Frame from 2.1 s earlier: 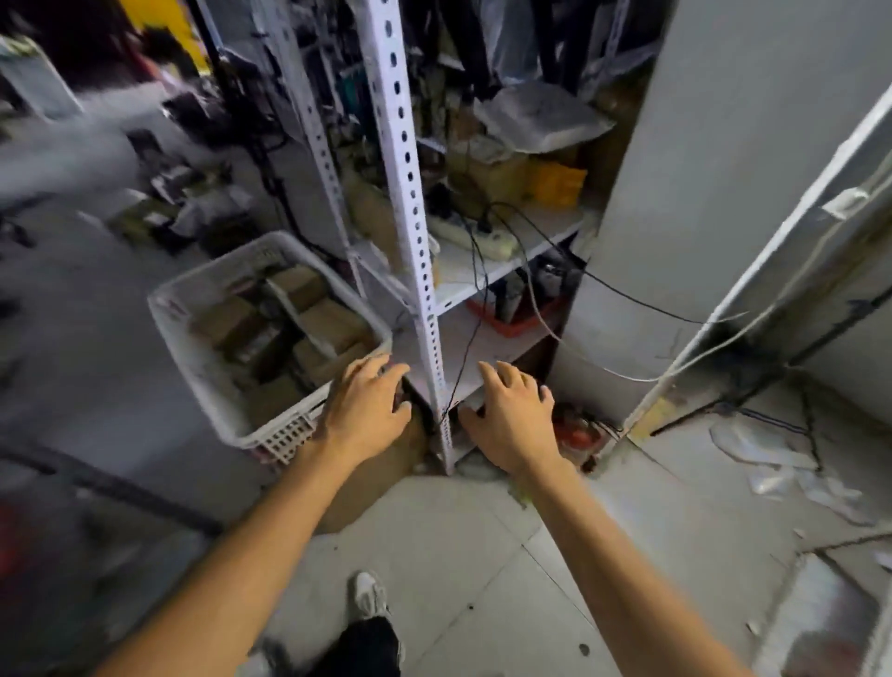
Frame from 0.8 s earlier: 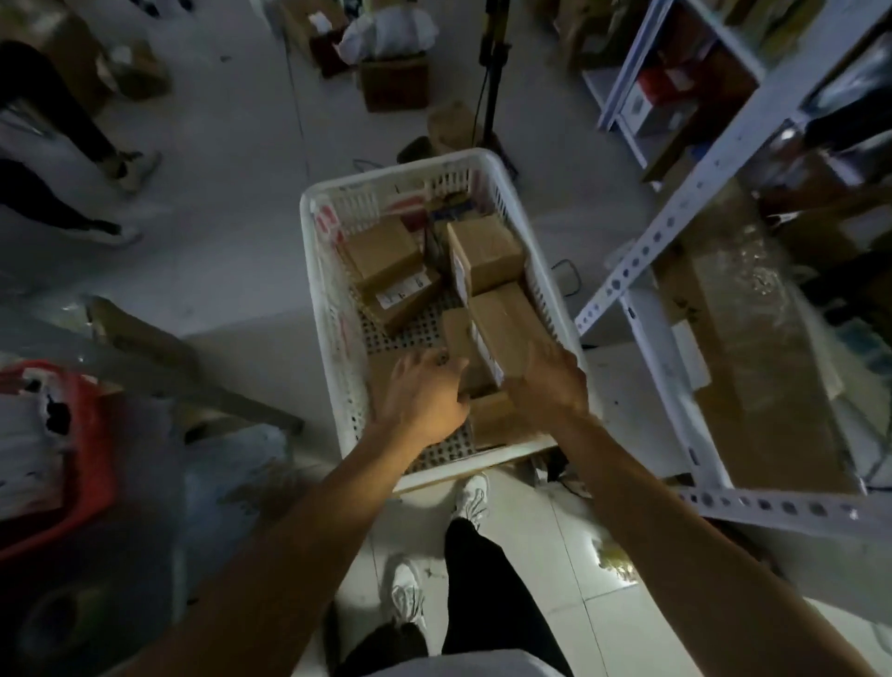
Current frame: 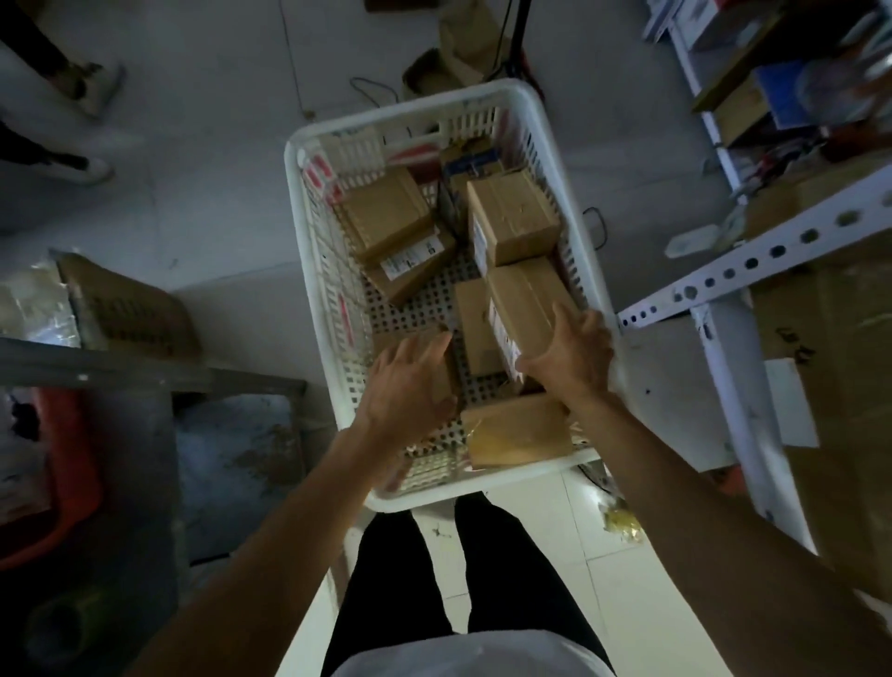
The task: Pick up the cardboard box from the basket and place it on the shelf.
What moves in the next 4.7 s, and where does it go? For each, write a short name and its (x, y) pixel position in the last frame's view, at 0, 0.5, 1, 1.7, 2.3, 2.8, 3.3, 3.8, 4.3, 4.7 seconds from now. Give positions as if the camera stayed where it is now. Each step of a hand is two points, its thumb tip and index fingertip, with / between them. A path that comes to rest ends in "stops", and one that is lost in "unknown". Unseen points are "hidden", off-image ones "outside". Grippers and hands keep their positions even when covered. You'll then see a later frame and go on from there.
cardboard box labeled A-2: (531, 313) (480, 326) (472, 346) (497, 431) outside outside outside outside outside outside
left hand: (457, 400)/(443, 333) (444, 362)/(471, 249) (432, 392)/(483, 259) (451, 436)/(478, 360) outside outside outside outside outside outside
right hand: (514, 363)/(555, 307) (477, 368)/(513, 279) (463, 388)/(475, 266) (474, 502)/(588, 451) outside outside outside outside outside outside

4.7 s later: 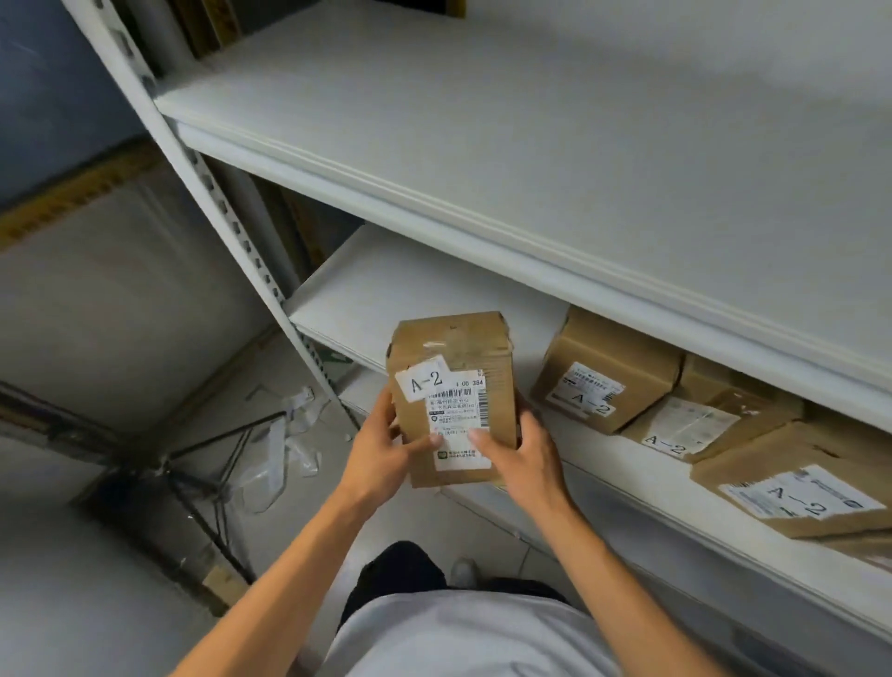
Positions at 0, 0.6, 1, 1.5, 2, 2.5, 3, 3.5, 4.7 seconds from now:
cardboard box labeled A-2: (454, 401) (471, 329) (487, 316) (508, 325) (495, 328) stops
left hand: (441, 440)/(421, 389) (436, 340)/(438, 291) (448, 336)/(445, 295) (469, 346)/(464, 301) (476, 440)/(491, 394) (664, 631)/(717, 600) outside unknown
right hand: (469, 436)/(482, 415) (474, 356)/(493, 353) (481, 357)/(500, 348) (484, 395)/(531, 374) (510, 464)/(552, 437) outside outside unknown

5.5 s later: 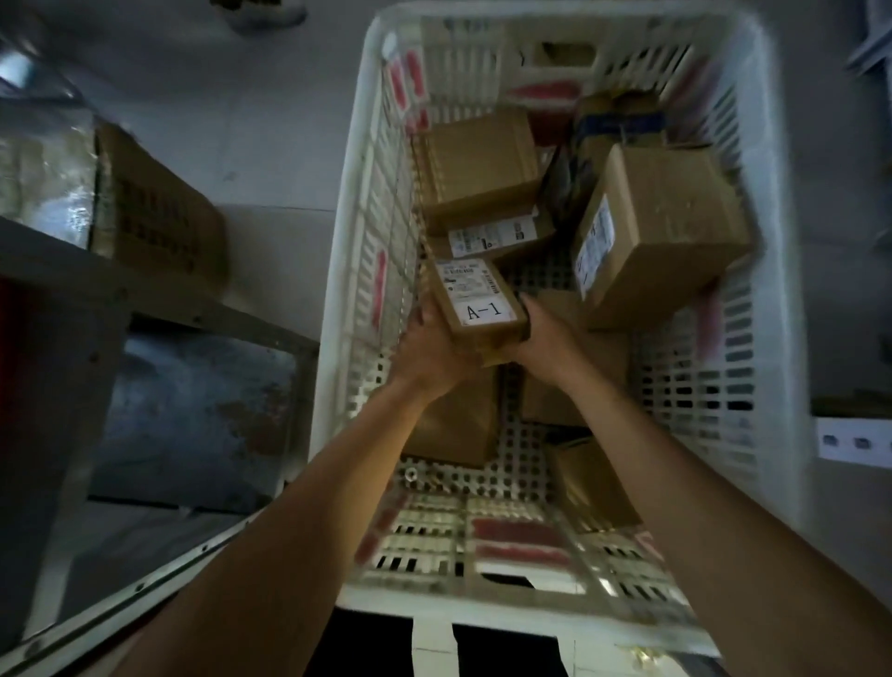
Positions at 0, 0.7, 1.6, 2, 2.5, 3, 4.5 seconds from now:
small cardboard box labeled A-1: (477, 303) (517, 358) outside hidden hidden hidden hidden
left hand: (493, 347)/(444, 285) (503, 534)/(441, 316) unknown
right hand: (477, 343)/(492, 306) (508, 558)/(618, 375) unknown

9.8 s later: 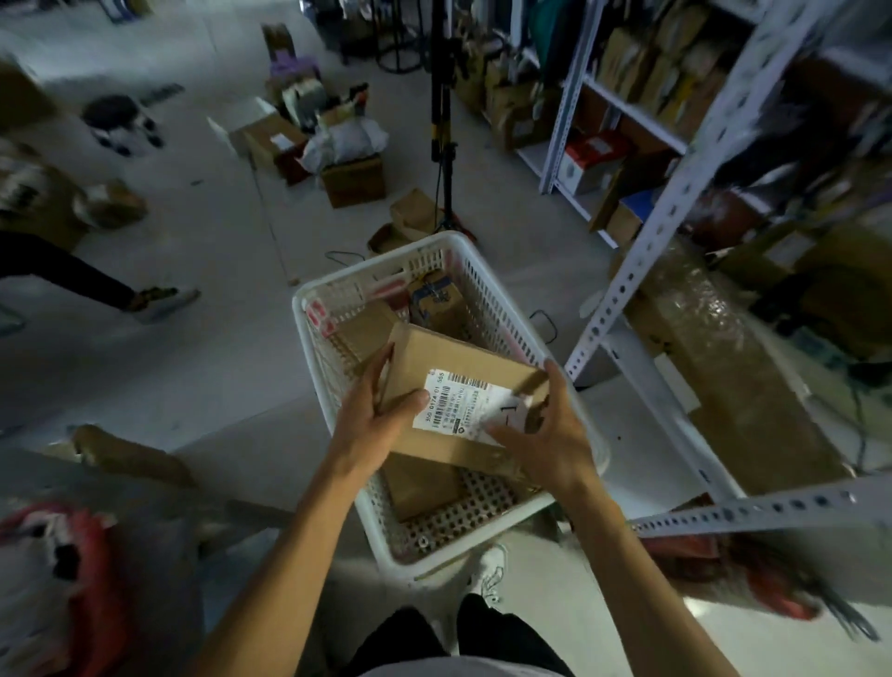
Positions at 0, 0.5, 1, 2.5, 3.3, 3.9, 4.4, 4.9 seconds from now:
tall cardboard box labeled A-1: (463, 403) (519, 651) outside hidden hidden hidden hidden hidden
left hand: (429, 394)/(400, 341) (482, 589)/(493, 492) outside unknown
right hand: (485, 422)/(539, 359) (552, 659)/(569, 513) outside unknown

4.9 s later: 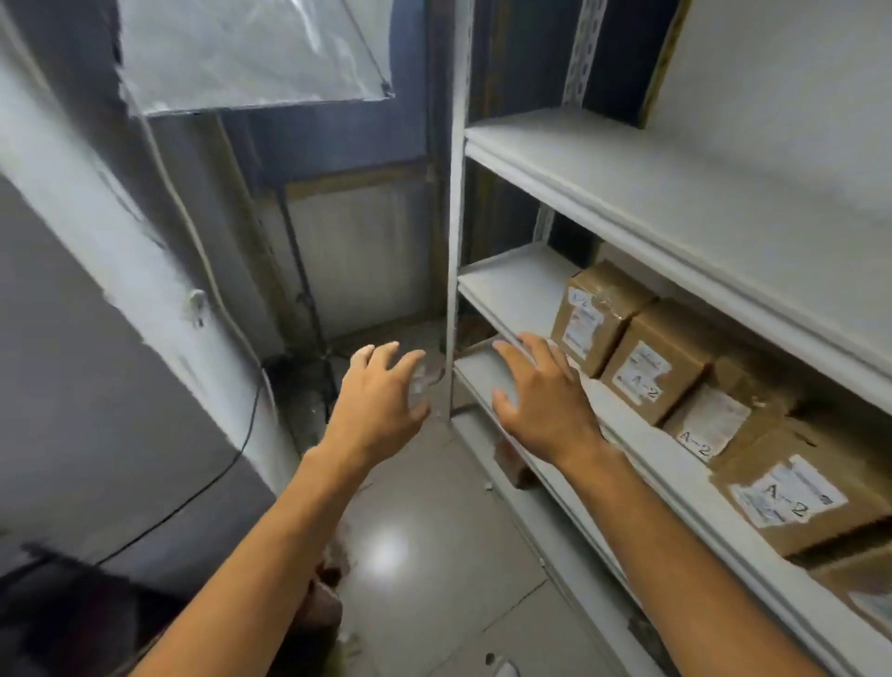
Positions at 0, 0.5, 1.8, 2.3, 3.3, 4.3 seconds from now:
left hand: (425, 395)/(418, 348) (228, 601)/(180, 555) unknown
right hand: (495, 389)/(499, 339) (313, 524)/(289, 467) unknown

